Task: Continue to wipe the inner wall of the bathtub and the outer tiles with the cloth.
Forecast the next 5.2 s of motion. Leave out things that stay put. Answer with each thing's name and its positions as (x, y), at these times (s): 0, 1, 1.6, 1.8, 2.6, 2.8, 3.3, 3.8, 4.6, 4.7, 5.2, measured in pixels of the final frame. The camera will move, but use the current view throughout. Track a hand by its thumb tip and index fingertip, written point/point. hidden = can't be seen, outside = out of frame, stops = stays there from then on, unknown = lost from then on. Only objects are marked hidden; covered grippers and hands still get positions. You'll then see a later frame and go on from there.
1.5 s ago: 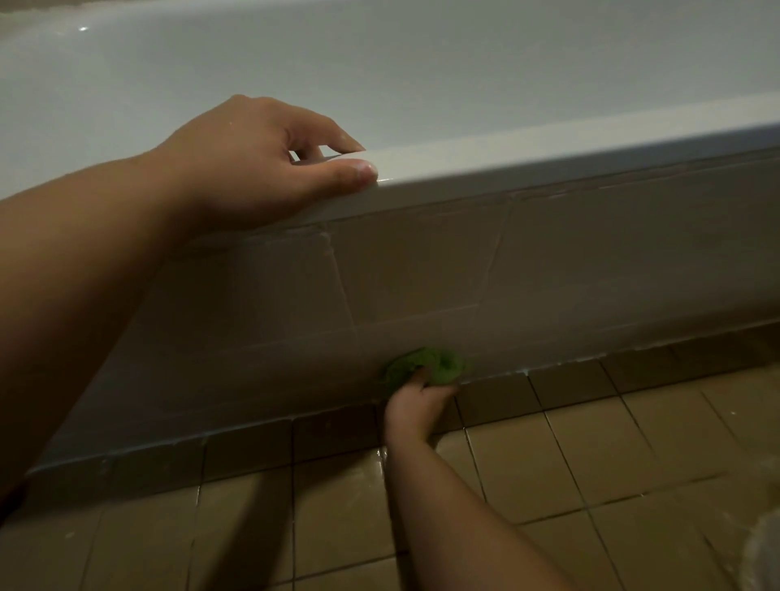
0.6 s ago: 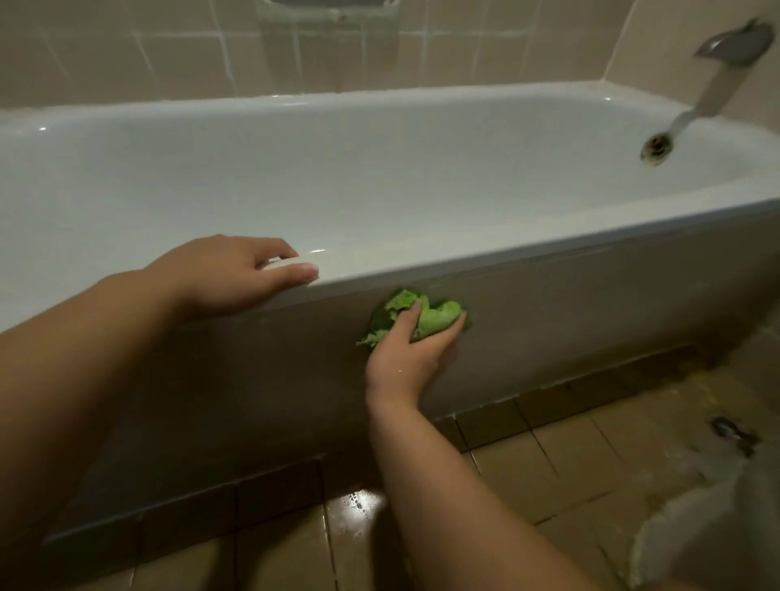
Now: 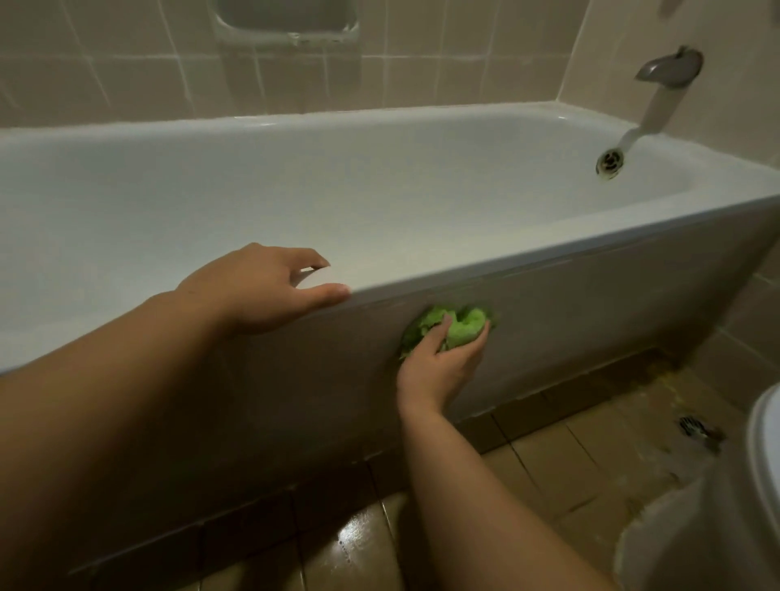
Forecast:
green cleaning cloth: (447, 328) (421, 379) (410, 419) (382, 435) (481, 318) (502, 307) (551, 288) (507, 333) (475, 382) (461, 382) (467, 398)
left hand: (353, 280)/(335, 269) (356, 282)/(359, 251) (358, 281)/(357, 249) (353, 280)/(349, 251) (376, 274)/(366, 254) (398, 270)/(388, 249) (460, 270)/(458, 228) (487, 265)/(500, 227) (496, 264)/(509, 228) (501, 266)/(513, 229) (500, 264)/(516, 229)
right hand: (446, 317)/(485, 320) (440, 366)/(460, 377) (428, 415)/(439, 425) (406, 418)/(410, 426) (465, 296)/(527, 309) (479, 289)/(551, 291) (535, 272)/(585, 272) (500, 317)/(545, 315) (498, 370)/(504, 380) (481, 372)/(494, 376) (489, 380)/(490, 394)

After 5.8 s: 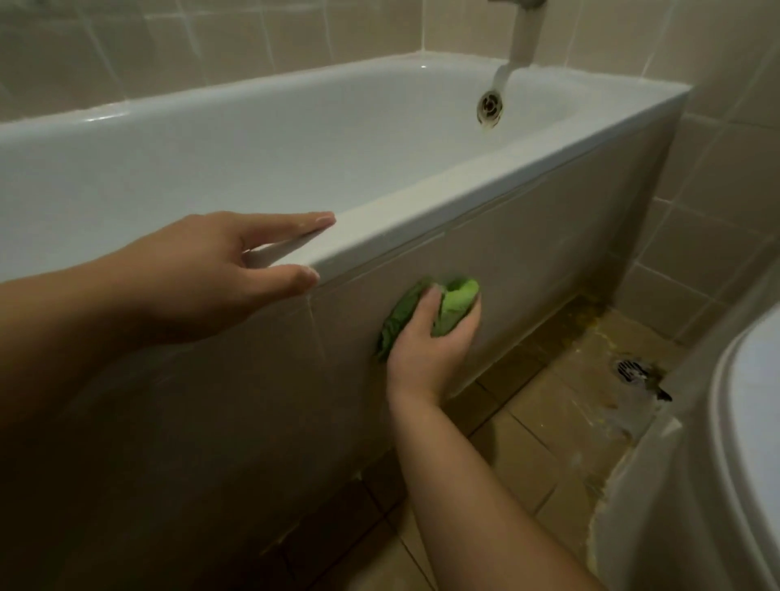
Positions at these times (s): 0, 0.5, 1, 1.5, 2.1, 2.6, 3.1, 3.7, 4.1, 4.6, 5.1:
green cleaning cloth: (429, 311) (459, 263) (488, 230) (477, 295) (463, 347) (455, 373) (447, 385) (492, 265) (551, 207) (577, 185) (570, 195)
left hand: (328, 265)/(343, 201) (386, 265)/(411, 173) (388, 269)/(419, 180) (406, 250)/(438, 168) (444, 234)/(482, 161) (462, 225)/(502, 154) (471, 217)/(512, 150) (499, 188)/(513, 134) (555, 146)/(565, 116) (590, 125)/(596, 107) (607, 131)/(604, 101)
right hand: (440, 287)/(480, 290) (471, 240)/(508, 238) (500, 210)/(533, 202) (491, 274)/(515, 275) (486, 323)/(493, 336) (466, 359)/(476, 366) (467, 362)/(470, 378) (502, 245)/(527, 261) (546, 194)/(569, 198) (581, 171)/(599, 182) (572, 185)/(588, 192)

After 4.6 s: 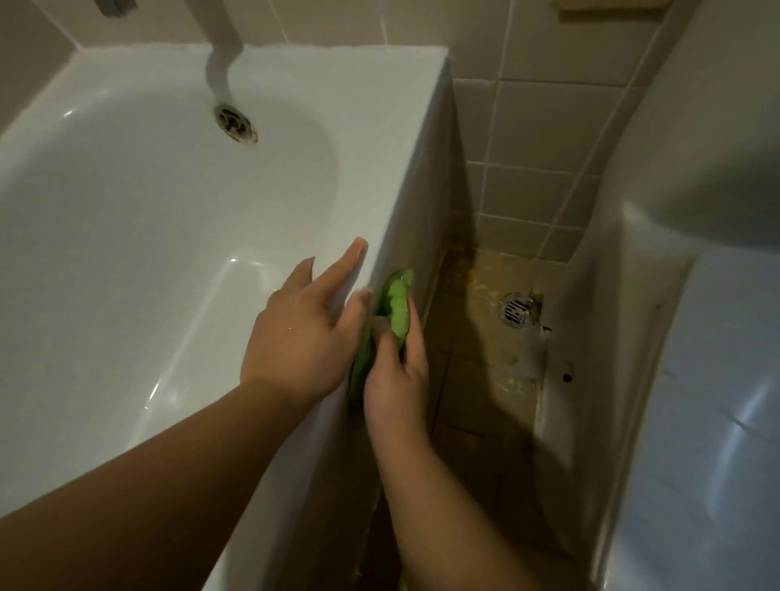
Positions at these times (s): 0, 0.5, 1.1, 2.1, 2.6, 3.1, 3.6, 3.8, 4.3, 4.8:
green cleaning cloth: (388, 320) (386, 321) (404, 346) (404, 376) (411, 368) (412, 300) (418, 205) (430, 213) (424, 241) (423, 286)
left hand: (362, 281)/(355, 231) (384, 252)/(359, 191) (392, 231)/(375, 165) (403, 196)/(389, 133) (404, 188)/(391, 124) (404, 182)/(392, 120) (411, 161)/(390, 111) (412, 155)/(391, 106) (413, 147)/(388, 95) (410, 163)/(385, 89)
right hand: (382, 312)/(407, 288) (382, 316)/(403, 293) (401, 339)/(412, 326) (408, 365)/(416, 364) (412, 363)/(415, 354) (411, 294)/(425, 286) (418, 204)/(434, 192) (429, 210)/(442, 206) (424, 235)/(434, 230) (419, 281)/(423, 276)

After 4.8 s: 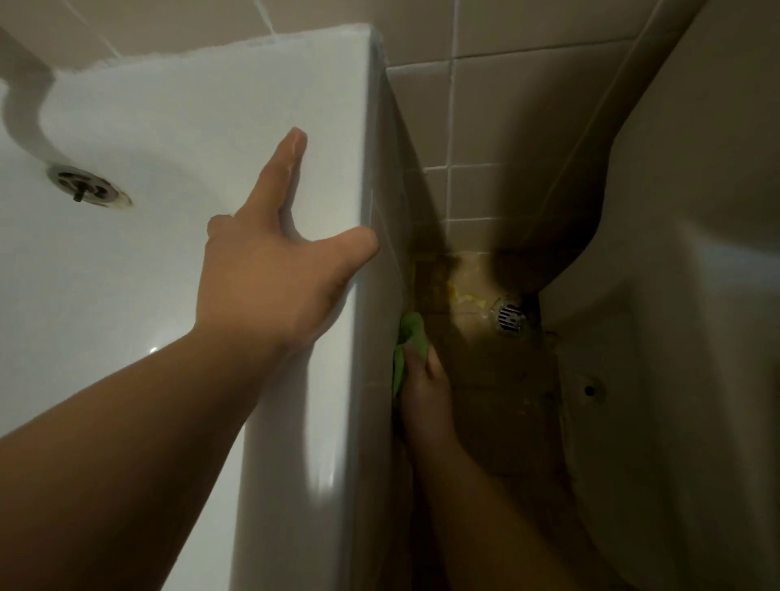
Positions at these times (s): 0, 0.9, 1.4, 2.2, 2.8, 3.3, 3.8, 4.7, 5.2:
green cleaning cloth: (408, 344) (413, 339) (401, 221) (401, 134) (412, 233) (412, 278) (412, 253) (385, 93) (313, 107)
left hand: (358, 227)/(288, 117) (364, 206)/(287, 98) (365, 194)/(281, 85) (348, 132)/(289, 55) (373, 112)/(284, 31) (370, 102)/(284, 21) (367, 98)/(283, 21) (305, 157)/(217, 105) (366, 319)/(285, 289)
right hand: (402, 343)/(404, 328) (408, 323)/(403, 332) (400, 227)/(407, 202) (389, 128)/(401, 103) (407, 231)/(409, 228) (407, 250)/(396, 272) (416, 238)/(403, 245) (362, 74)/(383, 47) (300, 158)/(280, 110)

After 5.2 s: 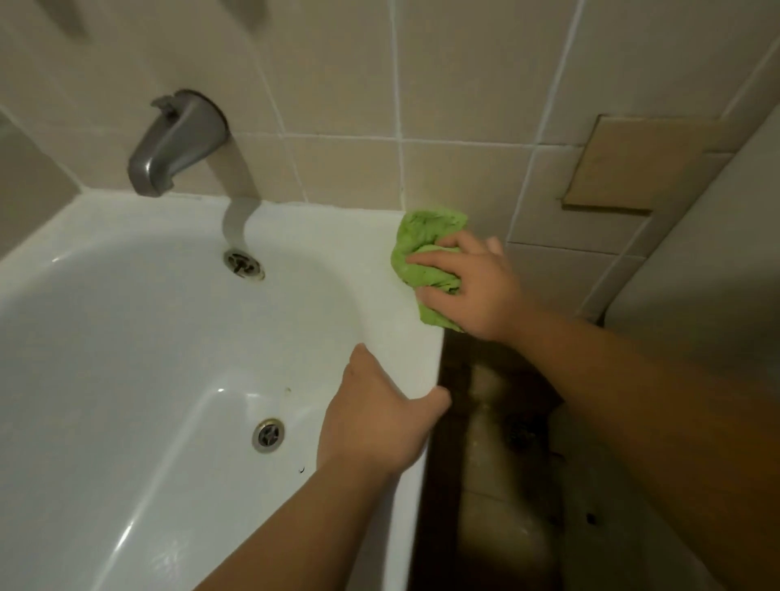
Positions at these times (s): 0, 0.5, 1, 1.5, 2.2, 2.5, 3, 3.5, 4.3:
green cleaning cloth: (429, 260) (418, 326) (596, 502) hidden hidden hidden hidden hidden hidden
left hand: (445, 388)/(389, 359) (434, 494)/(369, 479) outside unknown
right hand: (417, 285)/(407, 256) (412, 370)/(396, 337) outside/(567, 507) unknown

